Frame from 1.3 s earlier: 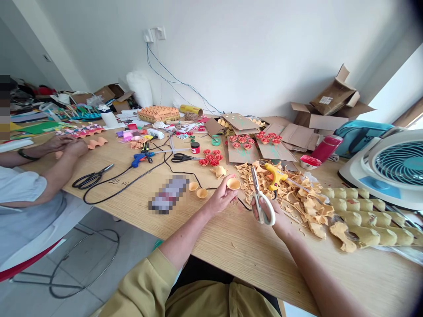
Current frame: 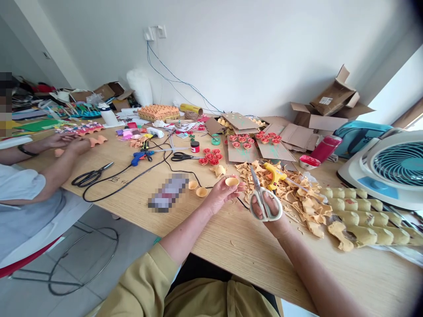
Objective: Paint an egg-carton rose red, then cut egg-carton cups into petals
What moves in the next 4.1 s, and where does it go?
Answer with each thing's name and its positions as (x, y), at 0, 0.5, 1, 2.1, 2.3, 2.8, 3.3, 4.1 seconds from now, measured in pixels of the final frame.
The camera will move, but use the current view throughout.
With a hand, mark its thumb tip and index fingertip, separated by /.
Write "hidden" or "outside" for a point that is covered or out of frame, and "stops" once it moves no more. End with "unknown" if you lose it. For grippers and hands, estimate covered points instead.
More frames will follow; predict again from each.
white-handled scissors: (260, 194) (250, 198) (249, 199) stops
left hand: (238, 186)/(237, 179) (236, 186)/(227, 177) (236, 186)/(229, 175) (236, 186)/(230, 173) (236, 185)/(231, 175) (241, 192)/(234, 179) stops
right hand: (263, 192)/(253, 204) (244, 203)/(250, 211) (245, 203)/(249, 210) (246, 207)/(252, 213) (246, 207)/(252, 212) (246, 207)/(252, 211) (245, 206)/(251, 210) (247, 206)/(254, 213)

